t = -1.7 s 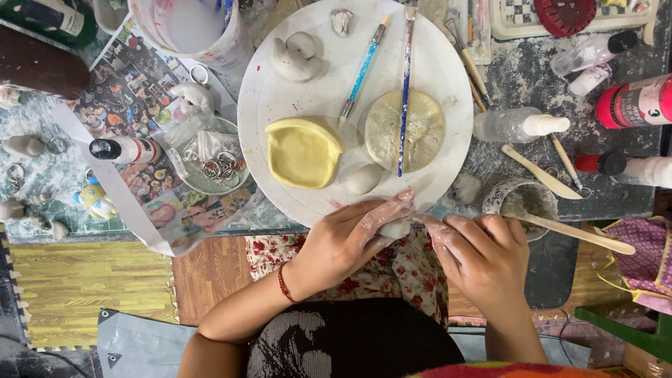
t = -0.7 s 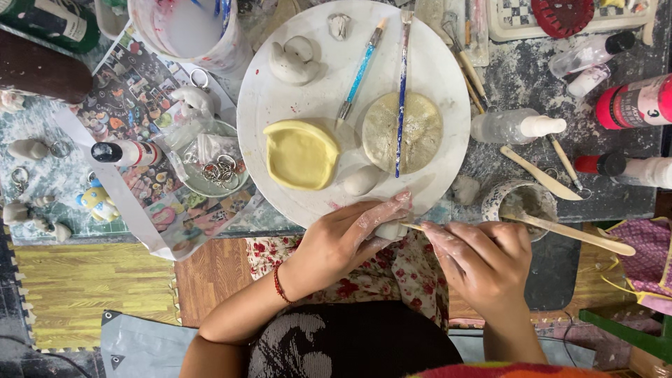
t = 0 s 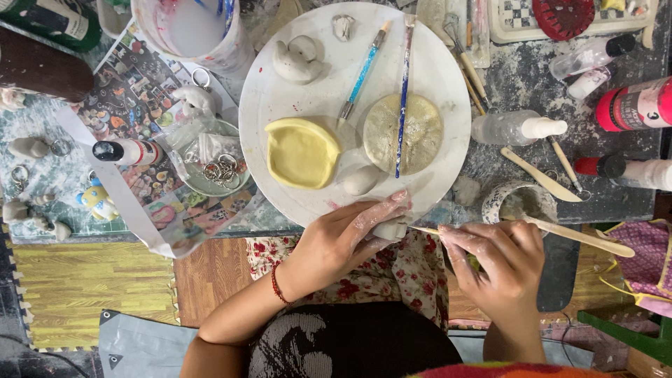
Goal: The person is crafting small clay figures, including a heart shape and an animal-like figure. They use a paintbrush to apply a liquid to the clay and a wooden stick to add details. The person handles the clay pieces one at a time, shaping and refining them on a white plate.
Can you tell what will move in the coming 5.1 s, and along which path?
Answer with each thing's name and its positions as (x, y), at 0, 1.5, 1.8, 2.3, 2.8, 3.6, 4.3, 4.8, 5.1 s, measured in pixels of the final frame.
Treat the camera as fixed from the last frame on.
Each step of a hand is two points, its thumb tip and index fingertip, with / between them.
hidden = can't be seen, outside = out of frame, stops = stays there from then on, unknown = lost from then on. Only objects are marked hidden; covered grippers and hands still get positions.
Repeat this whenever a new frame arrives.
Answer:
thin yellow wooden stick tool: (425, 230) (410, 227) (409, 226) (429, 227) (404, 235) (398, 228) (401, 223) (427, 225) (408, 234)
left hand: (386, 249)/(397, 197) (391, 249)/(395, 198) (391, 249)/(395, 198) (393, 254)/(385, 194) (382, 252)/(389, 199) (385, 247)/(385, 192) (387, 246)/(385, 192) (384, 248)/(381, 189) (384, 247)/(381, 186)
right hand: (447, 240)/(453, 236) (425, 238)/(422, 230) (427, 242)/(421, 227) (445, 238)/(451, 230) (418, 243)/(425, 237) (417, 239)/(412, 230) (422, 239)/(412, 222) (445, 235)/(453, 227) (424, 244)/(434, 239)

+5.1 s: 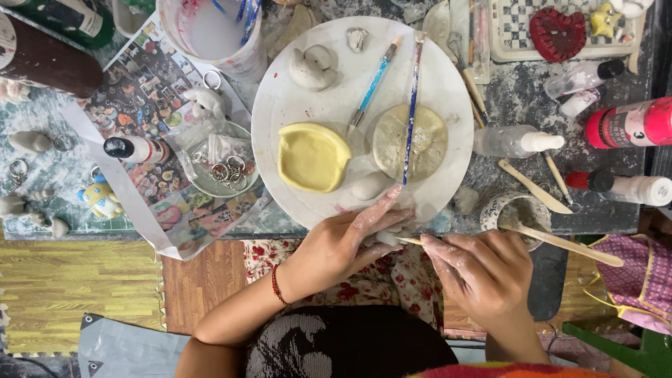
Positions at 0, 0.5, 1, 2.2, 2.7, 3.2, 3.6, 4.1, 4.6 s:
thin yellow wooden stick tool: (412, 240) (406, 236) (416, 241) (464, 282) (479, 256) (433, 240) (425, 246) (417, 249) (415, 247)
left hand: (389, 252)/(393, 192) (390, 252)/(393, 189) (392, 256)/(401, 190) (401, 260)/(398, 204) (396, 254)/(401, 213) (395, 263)/(407, 239) (393, 260)/(398, 227) (389, 262)/(396, 227) (374, 258)/(393, 214)
right hand: (427, 251)/(438, 246) (424, 250)/(426, 239) (434, 249)/(439, 242) (402, 247)/(443, 255) (412, 243)/(448, 243) (448, 249)/(460, 242) (439, 256)/(449, 249) (432, 263)/(439, 252) (428, 262)/(435, 253)

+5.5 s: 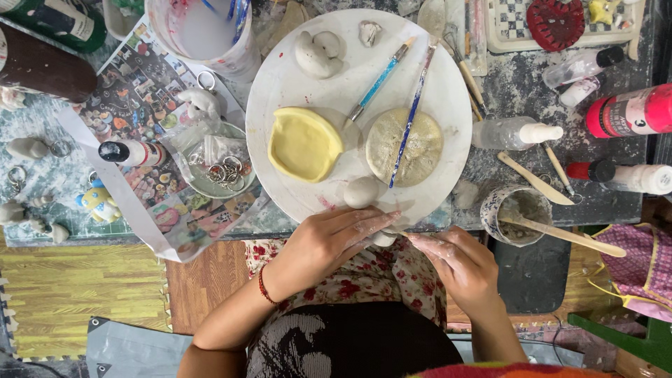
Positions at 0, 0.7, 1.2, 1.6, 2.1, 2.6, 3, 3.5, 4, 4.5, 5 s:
gray clay heart: (383, 237) (386, 237) (382, 239) (372, 241) (373, 241) (375, 240) (378, 240) (379, 240) (379, 239) (372, 239) (362, 243)
thin yellow wooden stick tool: (402, 233) (401, 233) (407, 239) (395, 236) (398, 237) (405, 241) (406, 242) (397, 236) (398, 236) (430, 243) (418, 220)
left hand: (371, 247)/(394, 211) (374, 245)/(395, 211) (369, 253)/(392, 213) (359, 253)/(386, 217) (383, 257)/(389, 214) (387, 261)/(387, 209) (388, 255)/(386, 209) (392, 256)/(389, 208) (388, 257)/(389, 211) (380, 260)/(373, 212) (366, 264)/(349, 204)
right hand: (415, 246)/(419, 236) (423, 258)/(416, 239) (420, 249)/(424, 242) (408, 250)/(411, 238) (407, 252)/(415, 242) (416, 249)/(425, 239) (421, 254)/(429, 246) (410, 250)/(417, 241) (407, 257)/(408, 243) (447, 247)/(449, 240) (404, 231)/(415, 217)

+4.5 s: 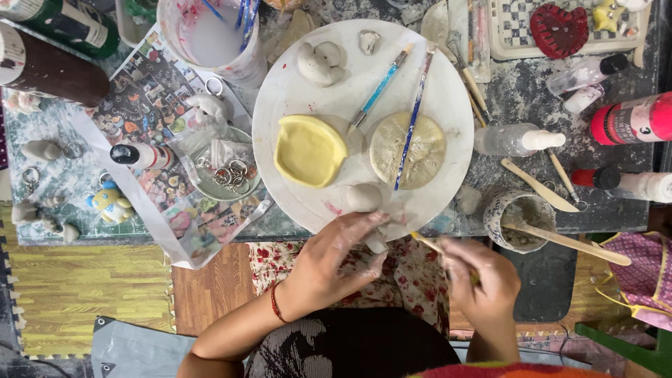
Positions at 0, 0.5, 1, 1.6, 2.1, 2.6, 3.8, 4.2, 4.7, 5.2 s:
gray clay heart: (375, 240) (365, 244) (342, 225) (320, 206) (344, 208) (389, 212) (400, 247) (388, 216) (388, 207) (400, 230)
flat gray clay heart: hidden (395, 226) (426, 165) (359, 113) stops
thin yellow wooden stick tool: (433, 246) (421, 224) (462, 170) (424, 111) (480, 239) (472, 249) (512, 249) (516, 234) (512, 229) (475, 243)
left hand: (383, 262)/(375, 213) (369, 265)/(353, 206) (326, 231)/(337, 172) (333, 215)/(325, 151) (348, 217)/(345, 141) (381, 227)/(396, 175) (407, 275)/(400, 237) (385, 227)/(387, 206) (396, 233)/(396, 178) (400, 256)/(404, 199)
right hand: (450, 250)/(451, 243) (407, 235)/(418, 220) (440, 178)/(448, 174) (405, 121)/(419, 86) (384, 243)/(445, 228) (395, 229)/(450, 245) (418, 243)/(452, 217) (530, 230)/(485, 229) (520, 239)/(495, 220) (469, 242)/(477, 231)

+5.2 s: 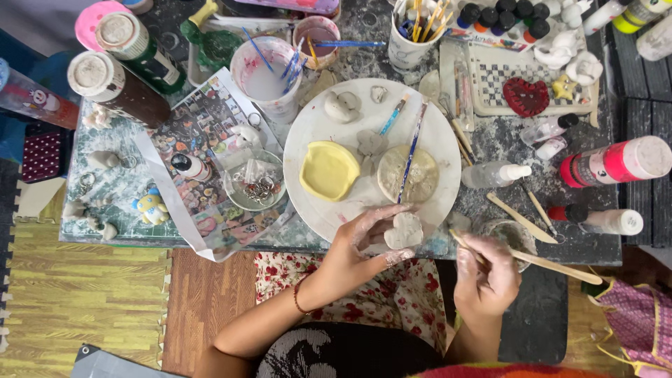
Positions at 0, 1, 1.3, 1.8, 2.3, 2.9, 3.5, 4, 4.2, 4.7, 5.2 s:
gray clay heart: (403, 231) (420, 224) (418, 223) (419, 224) (420, 225) (419, 226) (415, 229) stops
thin yellow wooden stick tool: (468, 249) (452, 258) (441, 255) (434, 253) (437, 249) (442, 247) (450, 254) (439, 242) (437, 241) (445, 227) (443, 230)
left hand: (402, 255)/(407, 204) (405, 248)/(424, 206) (413, 247)/(418, 195) (417, 251)/(418, 202) (417, 249)/(415, 204) (419, 251)/(411, 196) (421, 251)/(418, 195) (410, 254)/(419, 196) (416, 246)/(420, 197) (371, 213)/(378, 178) (370, 149)/(371, 126)
right hand: (462, 248)/(470, 238) (449, 253)/(457, 247) (436, 256)/(451, 255) (435, 254)/(444, 253) (433, 244)/(442, 242) (438, 245)/(447, 245) (447, 249)/(456, 245) (439, 243)/(445, 239) (441, 248)/(445, 242) (458, 234)/(457, 227) (456, 242)/(458, 235)

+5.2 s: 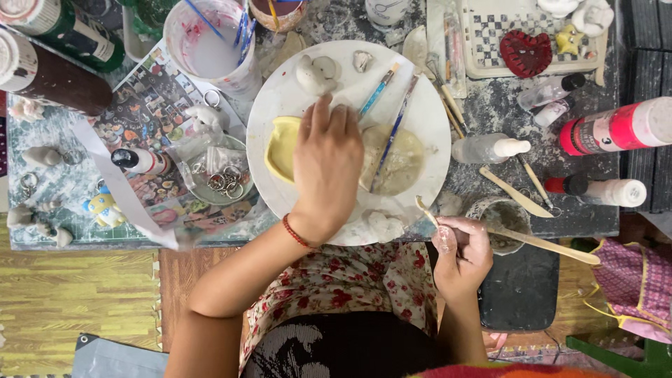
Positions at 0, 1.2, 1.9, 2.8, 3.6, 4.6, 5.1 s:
gray clay heart: (384, 225) (384, 225) hidden (253, 140) (316, 212) (357, 201) (342, 205)
flat gray clay heart: hidden (456, 196) (416, 230) (419, 196) (399, 205) hidden hidden
thin yellow wooden stick tool: (430, 216) (463, 222) (448, 251) (450, 212) (408, 214) (443, 115) (436, 107)
pair of blue paintbrushes: (386, 112) (386, 112) (386, 112) (386, 112) (370, 176) (417, 90) (424, 107)
left hand: (347, 133)/(346, 106) (370, 211)/(378, 169) (272, 210)/(269, 177) (261, 158)/(235, 120) (342, 224)/(309, 191) (358, 233)/(349, 183) (353, 237)/(334, 184)
right hand: (444, 229)/(447, 220) (455, 201)/(468, 199) (423, 229)/(434, 225) (426, 205)/(433, 197) (393, 213)/(406, 207) (433, 130)/(451, 125) (431, 146)/(440, 121)

